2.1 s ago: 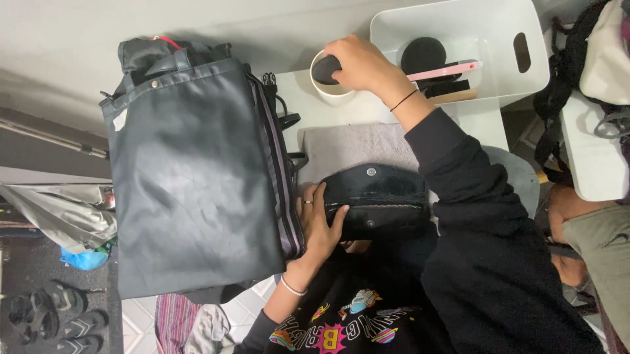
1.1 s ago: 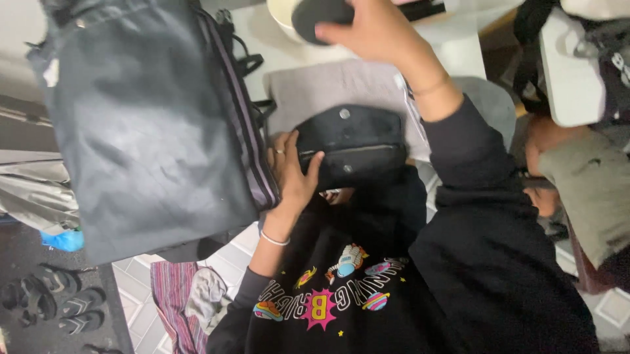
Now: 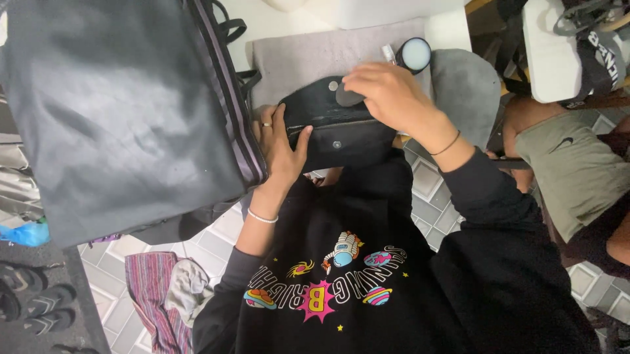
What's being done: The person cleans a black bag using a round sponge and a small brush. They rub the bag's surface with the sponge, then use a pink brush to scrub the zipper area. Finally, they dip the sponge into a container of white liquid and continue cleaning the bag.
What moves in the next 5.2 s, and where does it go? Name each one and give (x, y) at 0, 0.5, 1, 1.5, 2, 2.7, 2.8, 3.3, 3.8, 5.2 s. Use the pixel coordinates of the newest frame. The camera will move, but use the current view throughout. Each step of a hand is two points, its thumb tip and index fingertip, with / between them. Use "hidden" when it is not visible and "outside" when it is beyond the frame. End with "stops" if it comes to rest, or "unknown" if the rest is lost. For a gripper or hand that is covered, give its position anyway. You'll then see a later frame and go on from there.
round black sponge: (350, 93) (367, 91) (380, 110) (380, 110) (380, 100) (356, 111) (364, 102) (336, 80) (357, 99) (344, 88)
right hand: (369, 90)/(345, 91) (381, 86)/(359, 86) (400, 104)/(378, 108) (393, 109)/(373, 114) (385, 104)/(374, 98) (369, 109)/(365, 116) (368, 108)/(359, 102) (340, 84)/(339, 79) (369, 92)/(347, 102) (362, 86)/(343, 78)

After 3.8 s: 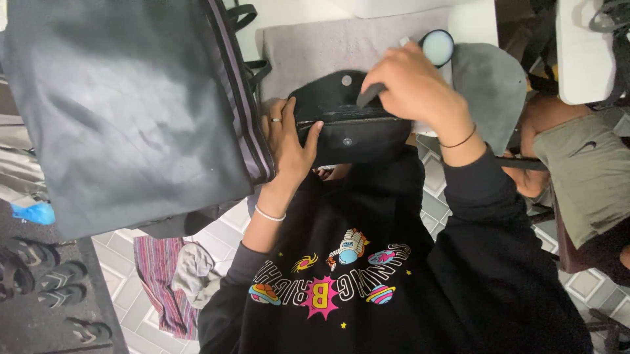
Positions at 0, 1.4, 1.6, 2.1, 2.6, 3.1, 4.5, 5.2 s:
round black sponge: (371, 94) (359, 82) (335, 100) (321, 99) (307, 101) (327, 90) (366, 111) (307, 107)
left hand: (318, 122)/(293, 99) (317, 122)/(291, 99) (317, 122)/(291, 99) (318, 121)/(262, 92) (316, 125)/(268, 93) (316, 121)/(269, 94) (317, 121)/(285, 98) (317, 121)/(286, 97)
right hand: (385, 87)/(361, 97) (378, 81)/(358, 72) (352, 94)/(330, 92) (335, 93)/(327, 92) (312, 101)/(310, 98) (343, 86)/(338, 88) (385, 107)/(359, 115) (321, 95)/(296, 103)

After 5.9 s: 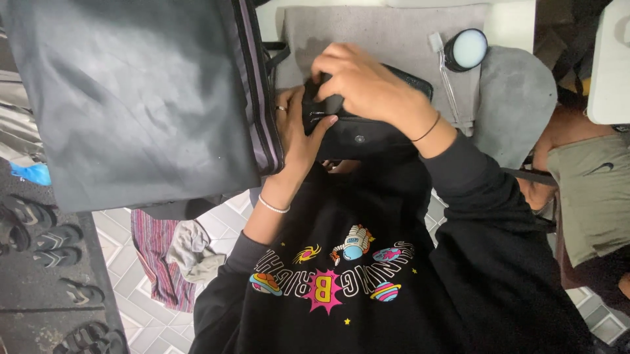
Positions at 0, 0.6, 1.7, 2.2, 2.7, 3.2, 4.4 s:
round black sponge: (329, 96) (344, 95) (331, 93) (354, 84) (361, 91) (379, 86) (376, 87)
right hand: (342, 89)/(321, 99) (359, 93)/(337, 101) (338, 90)/(324, 99) (380, 79)/(339, 88) (380, 94)/(360, 108) (376, 93)/(362, 75) (373, 95)/(368, 87)

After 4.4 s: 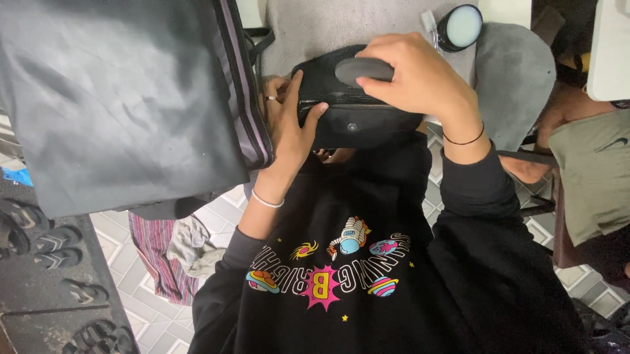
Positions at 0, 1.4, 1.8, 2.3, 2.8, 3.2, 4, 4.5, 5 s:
round black sponge: (364, 71) (368, 89) (349, 75) (368, 92) (403, 96) (405, 100) (426, 90) (429, 79) (399, 83)
right hand: (362, 79)/(356, 71) (373, 96)/(380, 95) (344, 85)/(344, 71) (370, 95)/(361, 91) (426, 97)/(423, 106) (426, 100)/(420, 105) (435, 97)/(437, 100) (438, 85)/(435, 81) (407, 100)/(412, 82)

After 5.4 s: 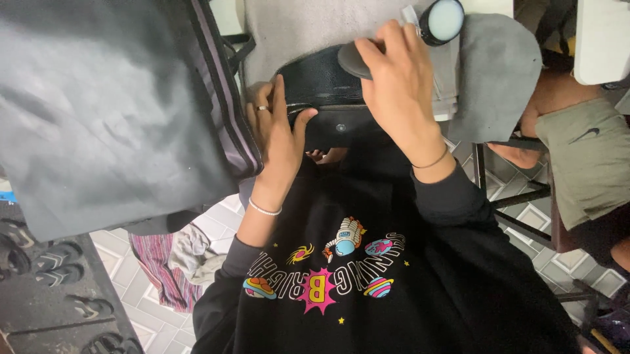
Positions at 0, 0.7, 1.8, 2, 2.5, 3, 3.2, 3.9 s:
round black sponge: (358, 60) (321, 70) (315, 78) (353, 61) (377, 64) (381, 73) (394, 90) (412, 93)
right hand: (379, 62)/(365, 45) (330, 73)/(321, 55) (328, 67)/(305, 64) (366, 58)/(345, 45) (409, 78)/(379, 52) (411, 85)/(381, 56) (417, 90)/(393, 75) (424, 101)/(414, 84)

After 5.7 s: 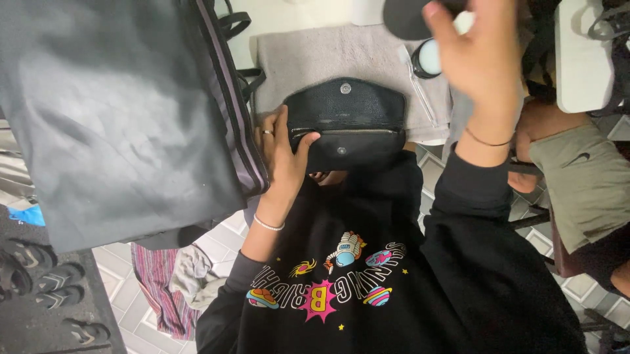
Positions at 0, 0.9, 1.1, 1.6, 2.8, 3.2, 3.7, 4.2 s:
round black sponge: (415, 13) (443, 41) (346, 51) (384, 36) (455, 128) (401, 161) (375, 149) (362, 122)
small black leather pouch with flap: (345, 126) (345, 123) (344, 126) (345, 125) (363, 162) (357, 131) (358, 116) (345, 89)
left hand: (316, 134)/(284, 108) (317, 131)/(284, 106) (318, 133)/(284, 106) (316, 133)/(279, 113) (317, 178)/(306, 181) (316, 138)/(310, 134) (351, 170)/(307, 111) (331, 128)/(306, 102)
right hand: (434, 5)/outside (460, 35)/(476, 17) (361, 46)/(370, 33) (401, 45)/(406, 29) (476, 138)/(473, 123) (425, 150)/(421, 137) (395, 138)/(436, 103) (455, 94)/(446, 62)

